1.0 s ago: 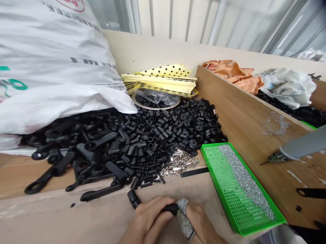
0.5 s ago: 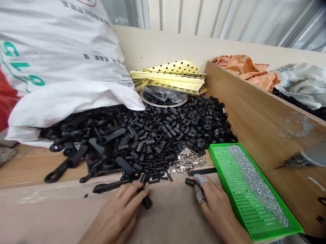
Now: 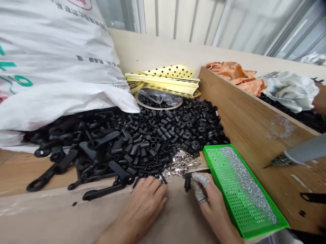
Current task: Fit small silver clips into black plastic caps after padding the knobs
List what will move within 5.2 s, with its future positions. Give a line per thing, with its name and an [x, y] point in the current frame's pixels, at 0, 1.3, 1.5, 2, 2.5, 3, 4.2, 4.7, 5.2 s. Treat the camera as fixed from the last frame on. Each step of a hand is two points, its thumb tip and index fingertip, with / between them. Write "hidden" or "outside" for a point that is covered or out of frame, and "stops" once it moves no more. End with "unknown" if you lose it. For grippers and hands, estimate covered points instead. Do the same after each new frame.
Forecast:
black plastic cap: hidden hidden [152, 203] [168, 195] [172, 192] [175, 201] [170, 199] [173, 202] [172, 201]
left hand: [163, 194]/[166, 193] [160, 198]/[165, 197] [143, 205]/[154, 202] [169, 203]/[173, 188] [171, 189]/[169, 188] [175, 201]/[176, 199] [169, 202]/[172, 194] [170, 209]/[180, 205] [172, 195]/[173, 197]
right hand: [201, 190]/[192, 177] [192, 207]/[179, 202] [196, 208]/[184, 204] [191, 213]/[179, 205] [191, 209]/[180, 200] [187, 213]/[176, 201] [182, 208]/[172, 198] [182, 196]/[178, 214] [184, 213]/[173, 208]

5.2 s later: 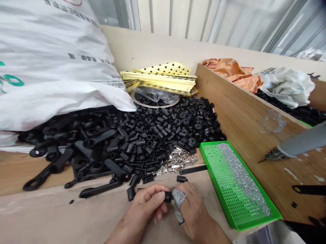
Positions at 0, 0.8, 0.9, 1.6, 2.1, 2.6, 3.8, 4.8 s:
left hand: [168, 190]/[169, 192] [165, 190]/[167, 190] [165, 191]/[167, 191] [166, 203]/[174, 200] [168, 192]/[171, 194] [169, 197]/[174, 194] [166, 201]/[173, 194] [166, 202]/[173, 193]
right hand: [179, 207]/[169, 203] [175, 207]/[166, 208] [175, 205]/[167, 207] [176, 199]/[170, 205] [179, 207]/[173, 209] [181, 203]/[174, 191] [178, 200]/[171, 197] [177, 198]/[170, 198]

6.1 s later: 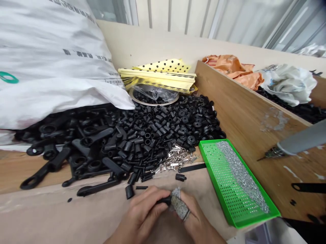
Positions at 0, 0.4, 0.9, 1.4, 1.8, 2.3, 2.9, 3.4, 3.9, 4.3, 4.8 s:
black plastic cap: [166, 200] [164, 199] [164, 201] [165, 197] [165, 193] [169, 185] [166, 183] stops
black plastic cap: [129, 192] [129, 192] [129, 192] [129, 192] [129, 192] [129, 192] [129, 192] [129, 192] [136, 197] [153, 203] [159, 207]
black threaded pin: [142, 187] [142, 187] [142, 187] [142, 187] [142, 187] [142, 187] [149, 189] [156, 205] [157, 200] [161, 204] hidden
left hand: [163, 203]/[173, 196] [166, 199]/[171, 195] [166, 190]/[167, 200] [166, 197]/[169, 198] [166, 195]/[170, 192] [170, 187]/[174, 185] [146, 191]/[152, 194] [152, 206]/[157, 213] [133, 202]/[142, 193] [152, 207]/[162, 200] [158, 209]/[167, 204]
right hand: [175, 203]/[167, 197] [177, 216]/[169, 207] [179, 207]/[173, 213] [179, 210]/[169, 208] [181, 203]/[170, 202] [188, 199]/[174, 189] [176, 210]/[164, 199] [172, 217]/[161, 214] [174, 210]/[163, 209] [176, 217]/[163, 212] [172, 230]/[161, 211]

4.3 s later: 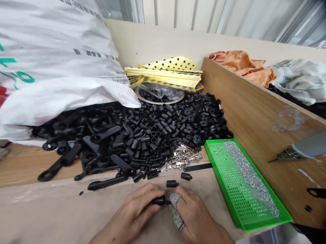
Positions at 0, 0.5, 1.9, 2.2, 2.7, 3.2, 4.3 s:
black plastic cap: [159, 201] [165, 205] [170, 193] [171, 194] [170, 195] [169, 196] [173, 197]
black threaded pin: [168, 202] hidden hidden hidden hidden [176, 197] hidden
left hand: [158, 204]/[168, 198] [165, 206]/[173, 202] [168, 198]/[173, 188] [168, 196]/[174, 192] [168, 192]/[171, 191] [168, 186]/[171, 192] [171, 198]/[177, 195]
right hand: [182, 215]/[169, 209] [178, 227]/[167, 209] [180, 197]/[173, 200] [182, 200]/[172, 201] [181, 207]/[170, 195] [184, 208]/[177, 206] [185, 210]/[174, 193]

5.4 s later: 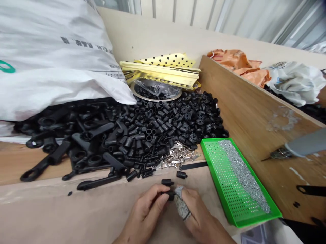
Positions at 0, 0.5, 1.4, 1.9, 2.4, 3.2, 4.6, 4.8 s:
black plastic cap with stem: [181, 175] [181, 175] [181, 175] [181, 175] [187, 166] hidden [189, 167] [189, 167]
black plastic cap: [167, 182] [167, 182] [167, 182] [167, 182] [180, 174] [168, 184] stops
black plastic cap: [170, 195] [173, 199] [170, 196] [173, 198] [170, 183] [165, 192] stops
left hand: [167, 195]/[172, 193] [166, 204]/[178, 200] [165, 204]/[174, 196] [167, 204]/[175, 201] [171, 173]/[174, 176] [146, 174]/[150, 178] [153, 157]/[162, 151] [153, 157]/[161, 151]
right hand: [181, 207]/[169, 195] [179, 199]/[175, 207] [178, 195]/[172, 203] [175, 195]/[171, 204] [201, 176]/[195, 176] [192, 187]/[180, 180] [191, 186]/[182, 186] [190, 186]/[182, 186]

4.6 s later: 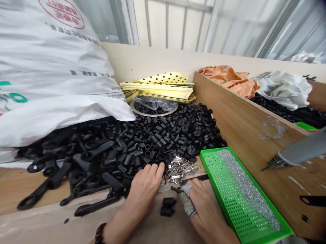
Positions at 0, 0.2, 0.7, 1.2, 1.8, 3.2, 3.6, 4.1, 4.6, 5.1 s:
black plastic cap: hidden hidden hidden hidden [171, 191] [172, 205] [171, 205] [172, 207] [172, 207] [173, 205]
left hand: [153, 174]/[162, 166] [153, 173]/[161, 166] [160, 174]/[166, 175] [155, 165]/[158, 161] [171, 189]/[171, 185] [173, 201]/[175, 202] [170, 207]/[177, 203] [171, 205]/[176, 205] [170, 208]/[177, 203] [170, 208]/[179, 203]
right hand: [192, 203]/[183, 203] [191, 203]/[183, 203] [194, 205]/[185, 206] [193, 205]/[185, 204] [187, 202]/[177, 203] [186, 217]/[179, 220] [186, 217]/[176, 201] [183, 216]/[178, 220] [188, 225]/[177, 218] [189, 215]/[176, 203]

